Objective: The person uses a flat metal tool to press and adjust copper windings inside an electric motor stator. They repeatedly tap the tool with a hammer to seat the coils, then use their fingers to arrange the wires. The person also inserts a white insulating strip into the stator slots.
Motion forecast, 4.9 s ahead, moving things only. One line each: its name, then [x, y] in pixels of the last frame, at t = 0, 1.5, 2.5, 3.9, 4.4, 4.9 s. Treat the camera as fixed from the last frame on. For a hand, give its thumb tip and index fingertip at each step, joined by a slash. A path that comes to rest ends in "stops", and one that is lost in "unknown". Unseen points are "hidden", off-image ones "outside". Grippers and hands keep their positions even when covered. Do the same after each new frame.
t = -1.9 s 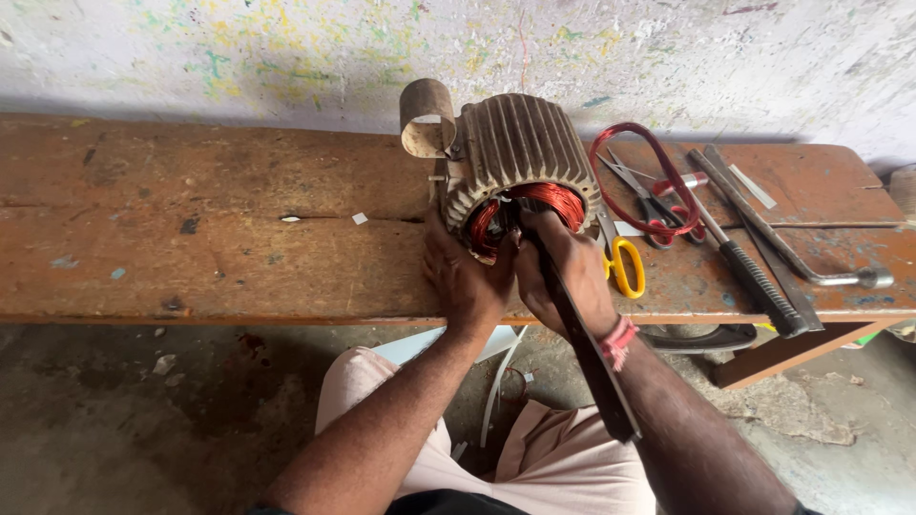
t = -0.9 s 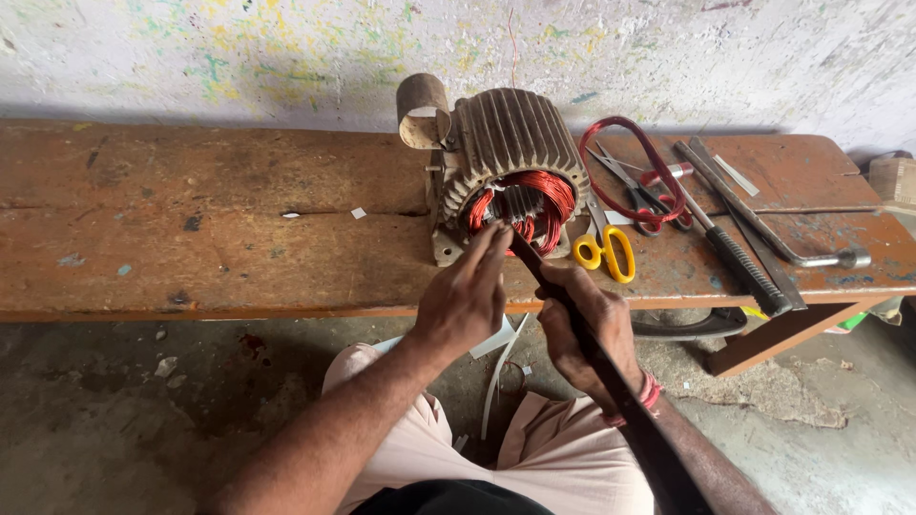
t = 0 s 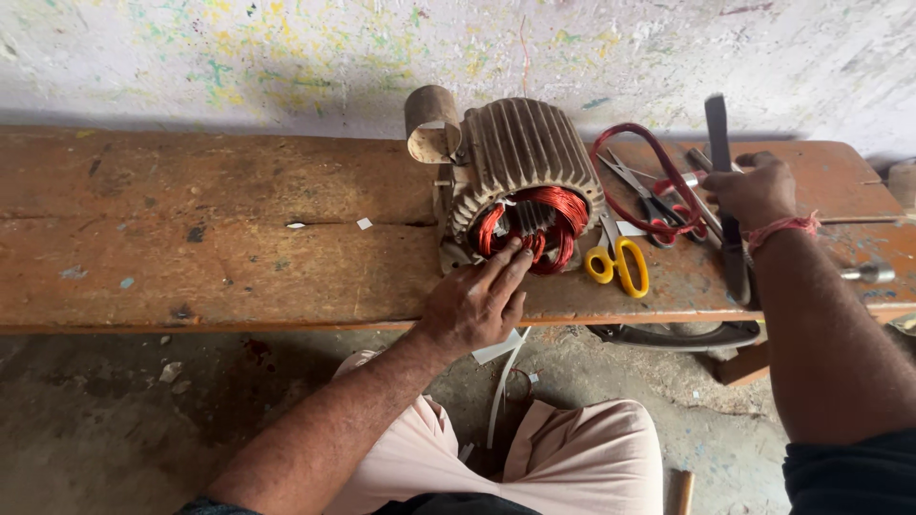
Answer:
long flat dark metal blade: [726, 200] [706, 191] stops
left hand: [518, 297]/[523, 253] [485, 301]/[485, 304] [484, 294]/[495, 235] [486, 287]/[495, 254] [484, 289]/[497, 251] [474, 277]/[491, 247]
right hand: [711, 172]/[738, 162] [493, 295]/[515, 229] [516, 285]/[525, 238] [516, 284]/[516, 233] [514, 285]/[523, 237] [503, 281]/[512, 226]

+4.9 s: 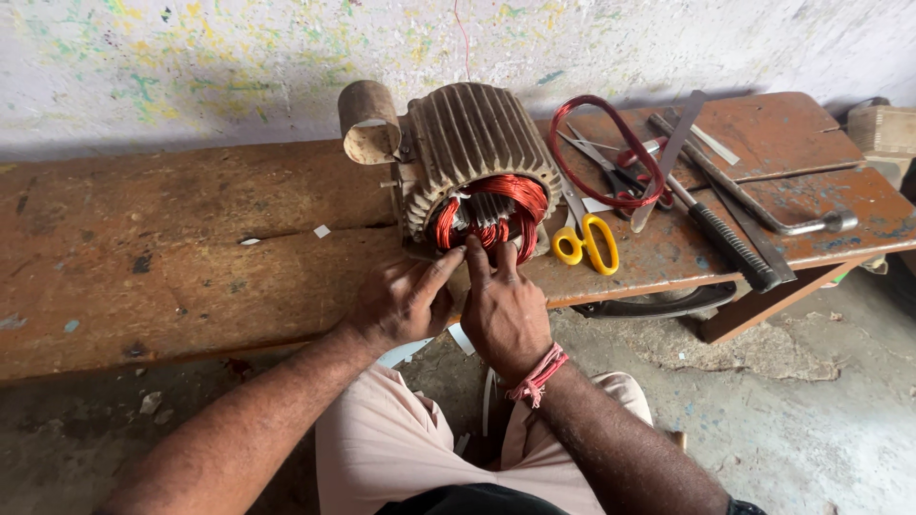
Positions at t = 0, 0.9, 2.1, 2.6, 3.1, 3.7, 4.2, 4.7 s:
long flat dark metal blade: [667, 160] [667, 160] [667, 160] [667, 160] [667, 160] [667, 160] [685, 162] [789, 126]
left hand: [441, 282]/[455, 249] [447, 282]/[450, 255] [463, 283]/[471, 223] [456, 267]/[472, 228] [454, 300]/[463, 227] [455, 288]/[465, 230] [462, 278]/[475, 229] [460, 279]/[472, 229]
right hand: [472, 283]/[475, 224] [467, 280]/[475, 234] [492, 302]/[481, 259] [495, 260]/[481, 259] [477, 279]/[477, 254] [514, 299]/[510, 276] [651, 182]/[682, 190] [736, 169]/[744, 165]

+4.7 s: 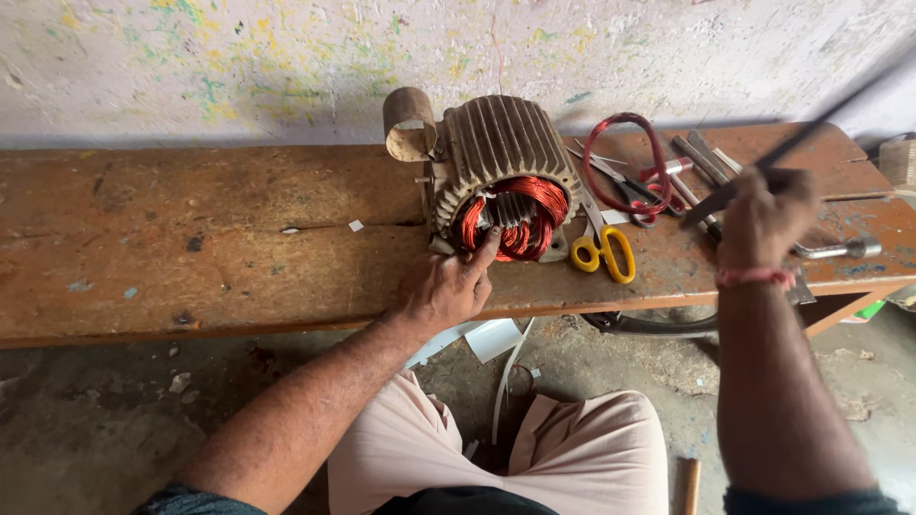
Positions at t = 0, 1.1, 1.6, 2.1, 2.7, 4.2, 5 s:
long flat dark metal blade: [794, 140] [663, 318] [585, 339] [581, 322] [584, 353] [624, 321] [631, 327]
left hand: [479, 271]/[492, 223] [504, 225]/[413, 200] [505, 225]/[419, 197] [505, 226]/[420, 198] [500, 231]/[417, 200] [498, 234]/[419, 202] [500, 236]/[417, 209]
right hand: [745, 180]/[753, 176] [562, 242]/[548, 222] [523, 252]/[518, 233] [511, 225]/[509, 212] [520, 252]/[510, 239] [543, 238]/[535, 229] [542, 239]/[530, 235]

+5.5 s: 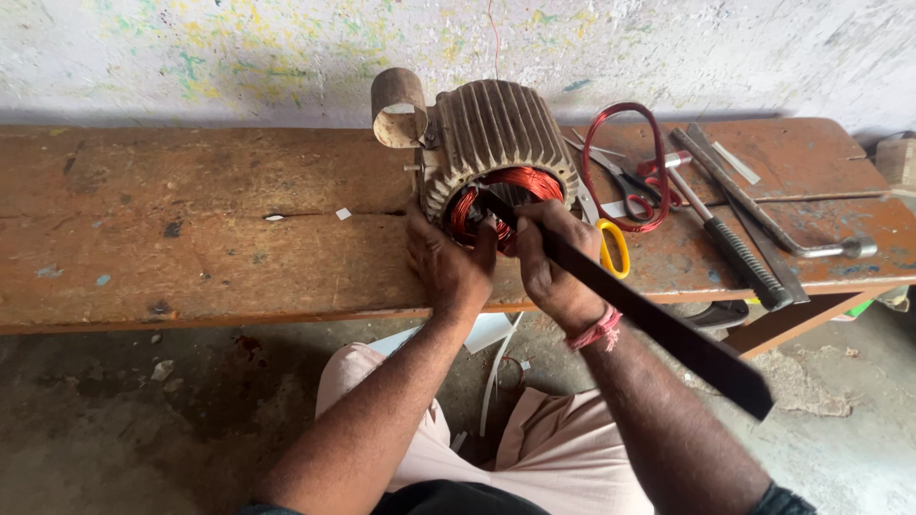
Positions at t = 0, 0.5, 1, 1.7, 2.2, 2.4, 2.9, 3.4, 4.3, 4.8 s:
long flat dark metal blade: [615, 293] [675, 293] [682, 330] [582, 313] [550, 372] [574, 359] [600, 361] [623, 350] [638, 326] [609, 308]
left hand: [494, 226]/[410, 192] [493, 228]/[406, 199] [496, 229]/[405, 199] [499, 232]/[409, 199] [479, 308]/[482, 240] [481, 302]/[495, 246] [487, 272]/[491, 233] [491, 259]/[501, 226] [488, 270]/[486, 238] [507, 275]/[493, 246]
right hand: [523, 218]/[517, 215] [562, 233]/[549, 231] [574, 245]/[560, 241] [510, 218]/[508, 214] [514, 282]/[513, 263] [532, 272]/[533, 260] [544, 289]/[538, 280] [571, 269]/[565, 265] [551, 246]/[539, 238] [516, 219]/[512, 214]

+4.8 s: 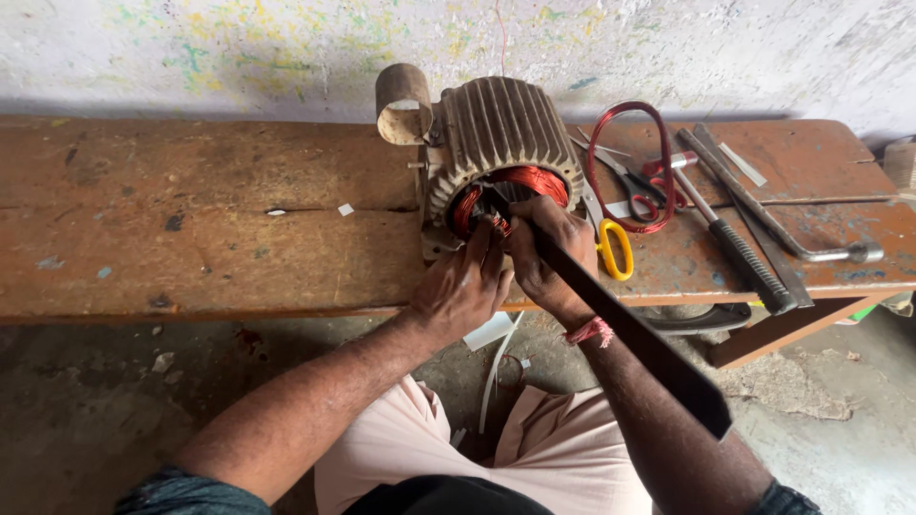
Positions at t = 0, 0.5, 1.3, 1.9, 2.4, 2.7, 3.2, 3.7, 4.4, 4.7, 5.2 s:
long flat dark metal blade: [610, 309] [653, 326] [631, 355] [676, 352] [601, 356] [608, 345] [574, 334] [604, 355] [721, 198] [691, 178] [691, 178]
right hand: [518, 220]/[514, 215] [552, 251]/[540, 245] [556, 279]/[550, 271] [599, 264]/[585, 259] [529, 251]/[521, 248] [531, 247]/[527, 238] [510, 228]/[512, 220] [527, 260]/[520, 247] [719, 185]/[752, 164] [529, 296]/[521, 248] [484, 288]/[490, 202]

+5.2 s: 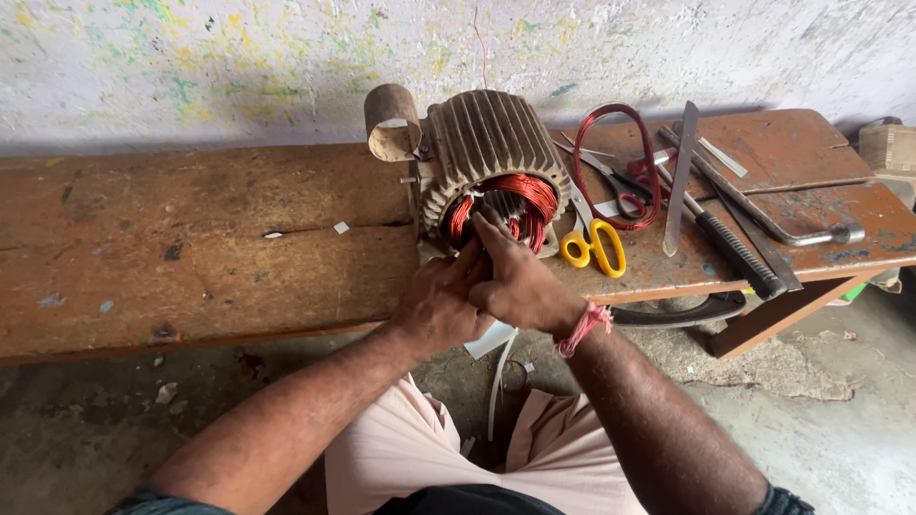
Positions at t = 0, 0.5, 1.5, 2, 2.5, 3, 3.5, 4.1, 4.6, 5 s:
left hand: [503, 285]/[495, 244] [469, 177]/[488, 182] [527, 149]/[534, 141] [525, 148]/[531, 141] [527, 148]/[532, 144] [528, 150]/[533, 146] [529, 152]/[534, 144] [530, 157]/[532, 150] [541, 163]/[544, 150] [481, 204]/[486, 195]
right hand: [483, 294]/[483, 210] [459, 294]/[497, 225] [477, 272]/[486, 227] [502, 282]/[484, 221] [503, 269]/[476, 225] [479, 263]/[478, 218] [495, 265]/[483, 232] [497, 255]/[484, 223] [500, 249]/[490, 236] [517, 281]/[517, 250]

